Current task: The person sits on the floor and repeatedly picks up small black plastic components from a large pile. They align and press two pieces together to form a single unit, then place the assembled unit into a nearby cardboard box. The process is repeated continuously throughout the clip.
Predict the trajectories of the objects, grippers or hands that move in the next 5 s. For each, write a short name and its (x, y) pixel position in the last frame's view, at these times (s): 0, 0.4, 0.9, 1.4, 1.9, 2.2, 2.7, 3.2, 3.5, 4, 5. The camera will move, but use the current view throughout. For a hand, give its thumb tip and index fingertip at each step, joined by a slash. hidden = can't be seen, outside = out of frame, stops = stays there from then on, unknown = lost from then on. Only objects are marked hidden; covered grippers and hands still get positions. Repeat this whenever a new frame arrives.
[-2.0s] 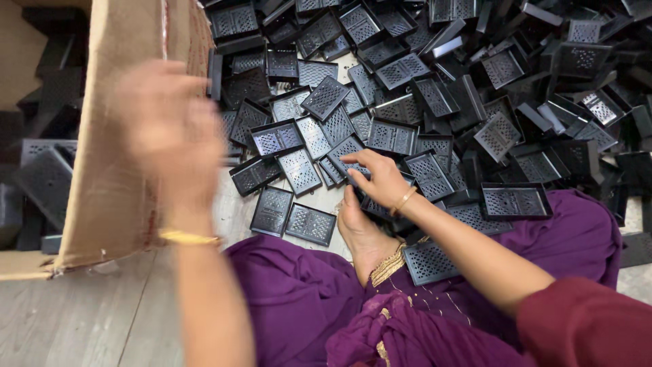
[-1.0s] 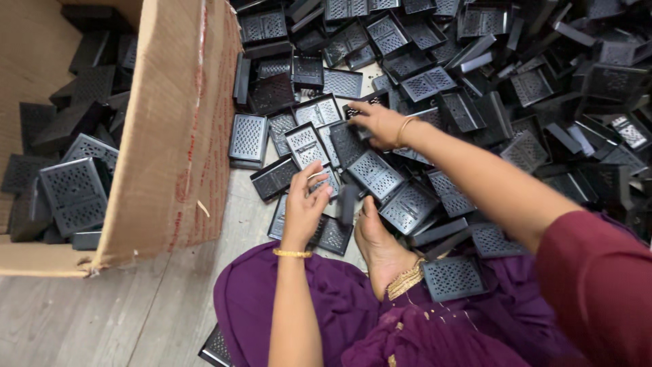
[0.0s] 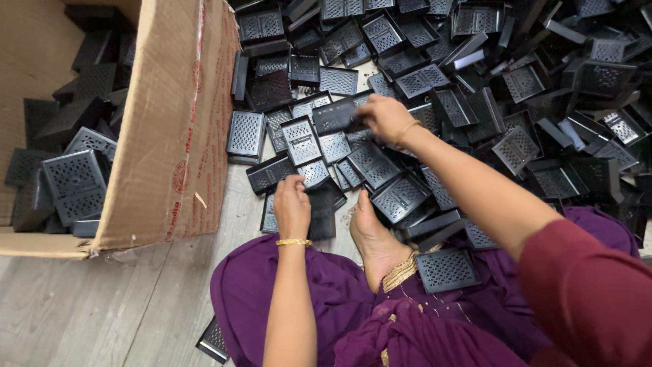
black perforated plastic tray: (321, 212) (332, 233) (322, 185) (335, 184) (335, 183) (337, 187) (335, 180) (220, 126) (92, 170) (87, 148) (87, 148)
black perforated plastic lid: (373, 164) (366, 166) (357, 189) (360, 191) (359, 185) (358, 187) (340, 176) (225, 121) (92, 170) (87, 148) (87, 148)
black perforated plastic tray: (270, 92) (270, 92) (270, 92) (270, 92) (270, 92) (270, 92) (270, 92) (270, 92) (270, 92) (270, 92) (310, 128)
left hand: (298, 190)/(301, 180) (319, 201)/(314, 193) (311, 185)/(310, 172) (339, 211)/(332, 159) (346, 214)/(335, 167) (348, 217)/(337, 171) (317, 176)/(326, 166) (258, 147)/(193, 128) (78, 132)/(52, 141) (255, 107)/(235, 80) (289, 146)/(299, 132)
right hand: (364, 124)/(353, 111) (370, 184)/(380, 160) (350, 209)/(355, 159) (354, 216)/(348, 170) (352, 209)/(344, 158) (352, 212)/(344, 162) (361, 192)/(346, 164) (363, 181)/(360, 142) (370, 154)/(361, 133) (342, 138)/(332, 128) (423, 147)/(428, 131)

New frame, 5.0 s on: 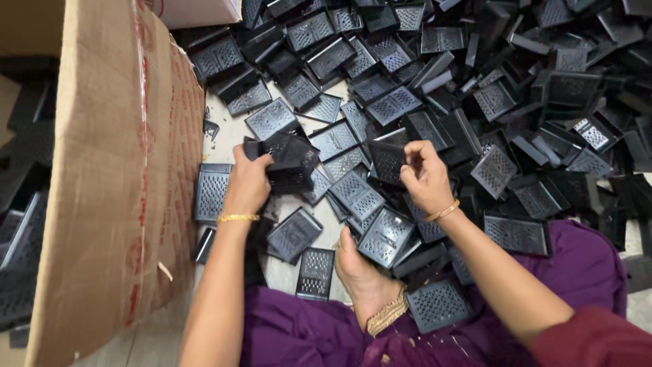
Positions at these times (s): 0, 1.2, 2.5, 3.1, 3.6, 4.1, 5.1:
black perforated plastic tray: (283, 159) (333, 215) (323, 237) (66, 159) (4, 243) hidden hidden
black perforated plastic lid: (388, 162) (346, 207) (325, 235) (67, 155) (4, 243) hidden hidden
black perforated plastic tray: (214, 192) (214, 192) (214, 192) (214, 192) (214, 192) (230, 172) (332, 215)
black perforated plastic lid: hidden hidden hidden hidden hidden (316, 271) (376, 222)
left hand: (264, 177)/(273, 162) (324, 212)/(339, 195) (281, 212)/(314, 225) outside/(26, 171) (182, 134)/(179, 122) (251, 189)/(225, 149) (343, 218)/(319, 191)
right hand: (402, 167)/(405, 151) (338, 217)/(354, 181) (337, 274)/(331, 242) (324, 253)/(321, 212) (329, 261)/(325, 239) (332, 266)/(328, 250) (379, 211)/(370, 190)

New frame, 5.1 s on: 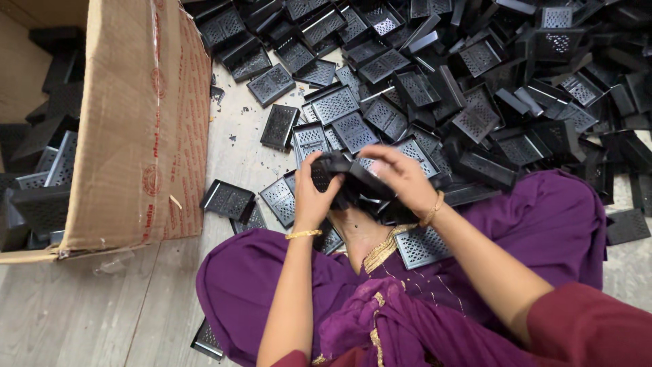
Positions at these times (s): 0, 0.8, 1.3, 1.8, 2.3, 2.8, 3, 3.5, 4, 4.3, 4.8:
black perforated plastic lid: (370, 179) (344, 194) (332, 177) (338, 166) (341, 165) (334, 171) (331, 171) (337, 168) hidden hidden hidden
black perforated plastic tray: (228, 200) (228, 200) (228, 200) (228, 200) (228, 200) (228, 200) (228, 200) (228, 200) (228, 200) (228, 200) (295, 173)
left hand: (341, 180)/(318, 155) (325, 168)/(313, 156) (301, 178)/(316, 152) (312, 177)/(326, 161) (329, 179)/(334, 165) (314, 173)/(327, 164) (309, 174)/(324, 165) (309, 174)/(308, 158) unknown
right hand: (372, 169)/(365, 151) (340, 216)/(341, 170) (330, 204)/(332, 162) (335, 192)/(339, 148) (338, 193)/(336, 149) (345, 202)/(339, 161) (354, 192)/(345, 167) (353, 184)/(347, 168) (318, 228)/(311, 214) (322, 219)/(318, 209) (329, 180)/(323, 154)

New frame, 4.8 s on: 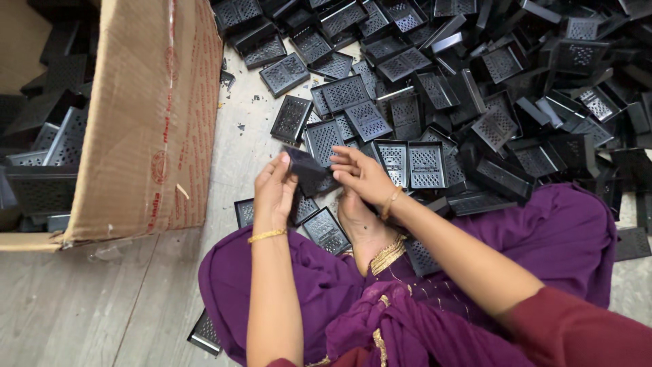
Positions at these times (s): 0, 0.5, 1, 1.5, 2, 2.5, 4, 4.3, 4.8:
black perforated plastic tray: (305, 167) (325, 173) (296, 182) (309, 185) (293, 182) (265, 185) (315, 190) (317, 203) (328, 174)
black perforated plastic lid: hidden hidden hidden hidden hidden (310, 189) (324, 186) (320, 200) (329, 168)
left hand: (284, 156)/(285, 152) (299, 170)/(304, 167) (291, 176)/(286, 147) (277, 165)/(304, 152) (253, 169)/(279, 154) (224, 182)/(246, 160) (292, 165)/(316, 153) (290, 161)/(308, 177) (301, 160)/(299, 148)
right hand: (336, 177)/(331, 150) (342, 178)/(339, 162) (339, 141)/(344, 127) (329, 186)/(337, 168) (344, 169)/(347, 157) (317, 196)/(313, 174) (321, 200)/(324, 164) (322, 214)/(317, 190) (340, 190)/(343, 167)

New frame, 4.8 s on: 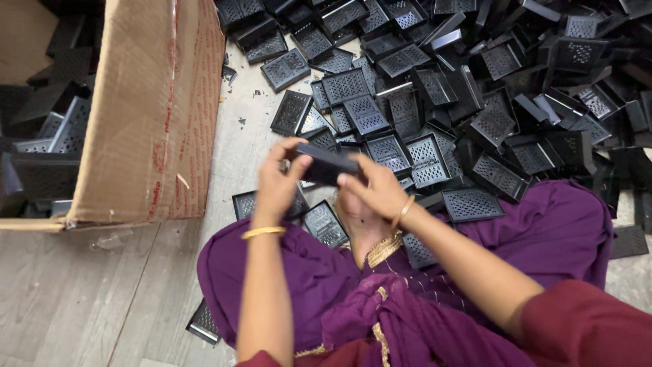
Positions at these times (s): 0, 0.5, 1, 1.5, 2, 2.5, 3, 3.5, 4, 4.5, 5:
black perforated plastic tray: hidden (283, 195) (290, 194) (278, 163) (291, 157) (277, 149) (270, 144) (267, 161) (307, 171) (316, 172) (313, 173)
black perforated plastic lid: hidden hidden hidden hidden hidden hidden hidden (345, 183) (323, 160) (325, 166) (325, 167)
left hand: (301, 154)/(298, 142) (57, 91)/(48, 79) (278, 197)/(265, 180) (262, 170)/(260, 153) (274, 155)/(258, 137) (259, 164)/(253, 149) (273, 157)/(266, 151) (260, 156)/(255, 147) (275, 154)/(297, 138) (288, 157)/(309, 140) (282, 156)/(303, 135)
right hand: (339, 184)/(342, 162) (323, 209)/(321, 198) (366, 159)/(364, 155) (334, 146)/(337, 134) (319, 147)/(338, 125) (345, 149)/(339, 142) (342, 153)/(325, 146) (347, 207)/(352, 182) (320, 183)/(332, 141) (319, 191)/(331, 150) (323, 192)/(332, 153)

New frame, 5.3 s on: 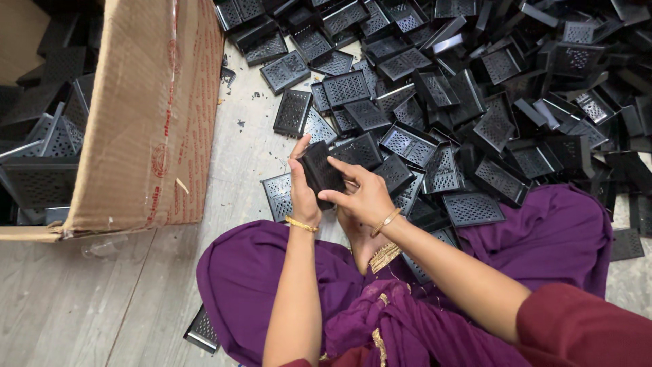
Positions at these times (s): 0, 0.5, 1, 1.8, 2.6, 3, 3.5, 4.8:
black perforated plastic tray: (317, 176) (311, 177) (309, 201) (297, 188) (276, 155) (50, 93) (101, 187) hidden
black perforated plastic lid: (324, 172) (315, 175) (310, 200) (299, 188) (278, 153) (51, 93) (101, 187) hidden
black perforated plastic tray: (277, 196) (277, 196) (277, 196) (277, 196) (277, 196) (285, 183) (306, 165) (317, 158)
black perforated plastic lid: (345, 89) (345, 89) (345, 89) (345, 89) (345, 89) (345, 89) (352, 90) (337, 130)
left hand: (286, 161)/(307, 137) (282, 166)/(301, 144) (281, 164)/(300, 177) (263, 180)/(279, 179) (245, 165)/(263, 162) (306, 190)/(283, 170) (302, 188)/(292, 165) (308, 168)/(303, 145)
right hand: (323, 198)/(333, 159) (320, 203)/(323, 167) (322, 212)/(314, 185) (322, 201)/(320, 168) (301, 164)/(299, 134) (99, 75)/(4, 46) (351, 126)/(350, 104) (354, 146)/(350, 131)

